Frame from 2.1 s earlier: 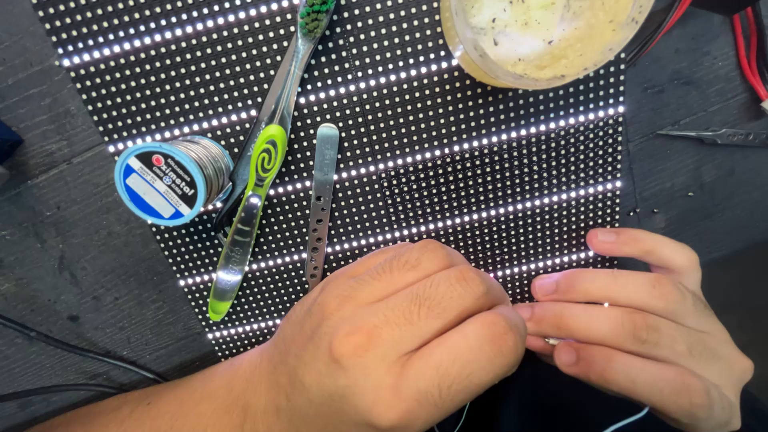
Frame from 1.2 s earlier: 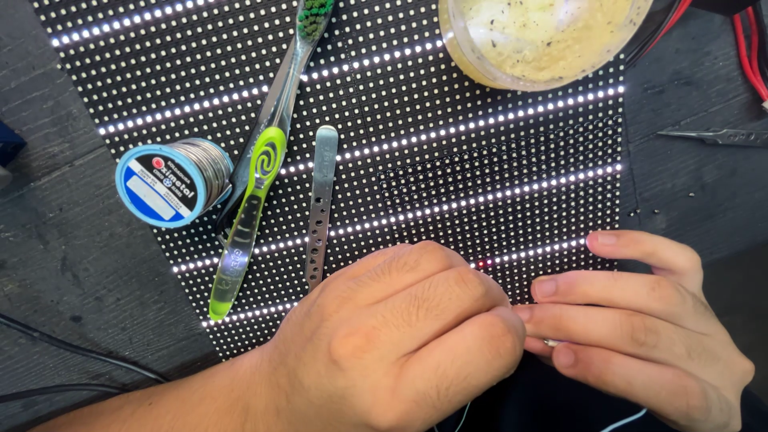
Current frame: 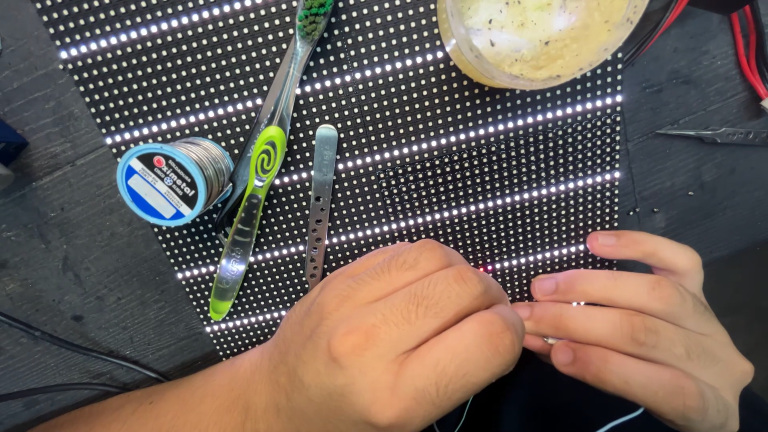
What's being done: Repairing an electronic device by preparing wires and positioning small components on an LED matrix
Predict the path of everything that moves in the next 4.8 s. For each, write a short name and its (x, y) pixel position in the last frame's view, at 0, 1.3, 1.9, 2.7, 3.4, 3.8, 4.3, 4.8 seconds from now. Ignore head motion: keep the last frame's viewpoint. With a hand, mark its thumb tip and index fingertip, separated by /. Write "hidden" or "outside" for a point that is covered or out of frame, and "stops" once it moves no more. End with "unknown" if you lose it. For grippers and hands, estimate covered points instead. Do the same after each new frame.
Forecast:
curved metal tweezers with holes: (320, 208) (320, 208) (320, 208) (320, 208) (320, 208) (320, 208) (425, 264) outside
thin blue test wire with cream needle probes: (619, 420) (614, 418) (596, 420) (502, 299) (662, 147) (654, 151) (562, 115) (562, 115)
right hand: (550, 347)/(553, 346) (555, 350)/(551, 347) (547, 352)/(555, 348) outside unknown

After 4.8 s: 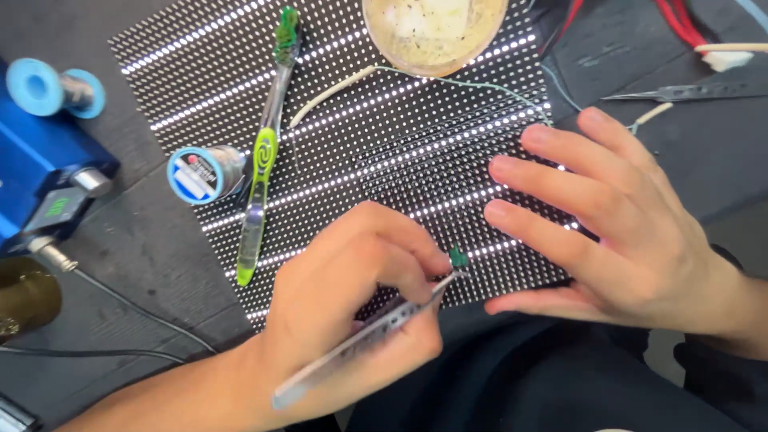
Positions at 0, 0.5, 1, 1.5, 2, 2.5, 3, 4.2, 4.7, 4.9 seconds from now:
curved metal tweezers with holes: (366, 336) (461, 304) (460, 298) stops
left hand: (438, 292)/(425, 300) (437, 266)/(432, 283) (440, 243)/(420, 269) (436, 242)/(416, 270) (440, 237)/(416, 269) stops
right hand: (490, 312)/(498, 209) (504, 254)/(482, 178) (494, 241)/(479, 171) stops

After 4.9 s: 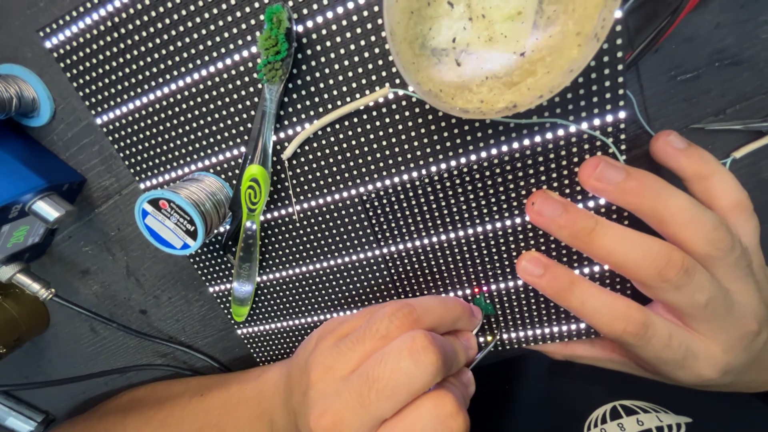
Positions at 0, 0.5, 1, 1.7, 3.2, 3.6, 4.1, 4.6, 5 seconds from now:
left hand: (471, 364)/(442, 389) (470, 363)/(434, 389) (472, 365)/(437, 390) (470, 362)/(435, 395) (470, 363)/(435, 397) (471, 368)/(429, 397) (467, 366)/(432, 394) (472, 365)/(435, 398) (475, 370)/(432, 402)

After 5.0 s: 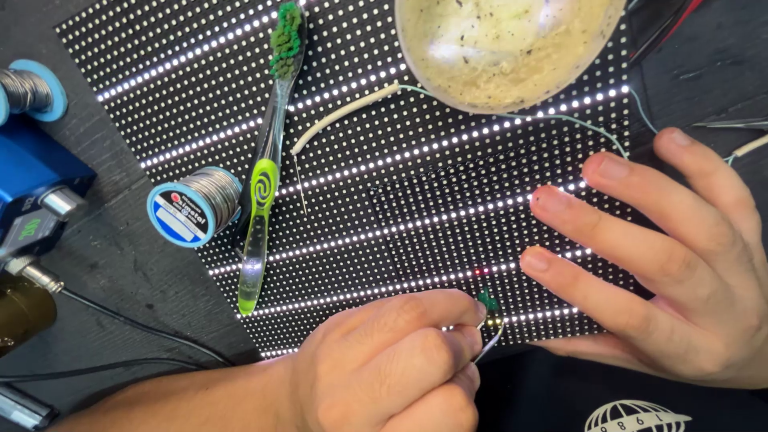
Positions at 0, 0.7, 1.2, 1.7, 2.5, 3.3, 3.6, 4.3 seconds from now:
curved metal tweezers with holes: (482, 353) (402, 399) (395, 249) (403, 228) stops
thin blue test wire with cream needle probes: (564, 118) (564, 118) (564, 118) (694, 254) (689, 256) outside (545, 389) (502, 347)
left hand: (481, 357)/(438, 389) (470, 398)/(445, 406) outside outside outside unknown
right hand: (546, 355)/(534, 255) (519, 372)/(534, 265) unknown

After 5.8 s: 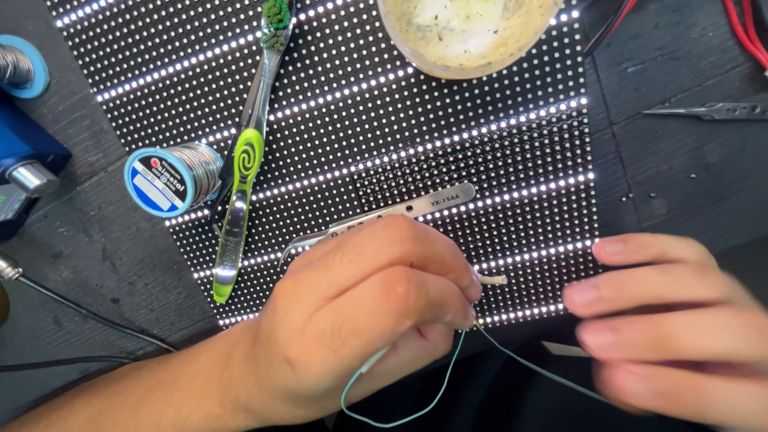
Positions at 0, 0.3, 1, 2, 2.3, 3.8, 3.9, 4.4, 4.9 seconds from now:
thin blue test wire with cream needle probes: (478, 325) outside (506, 374) (500, 344) (493, 362) (456, 364) stops
left hand: (460, 306)/(468, 310) (463, 325)/(460, 346) (473, 337)/(481, 347) (470, 328)/(482, 325) (461, 340)/(484, 327) (438, 333)/(464, 330) (436, 336)/(465, 329) (433, 336)/(461, 329) (435, 338)/(456, 331)

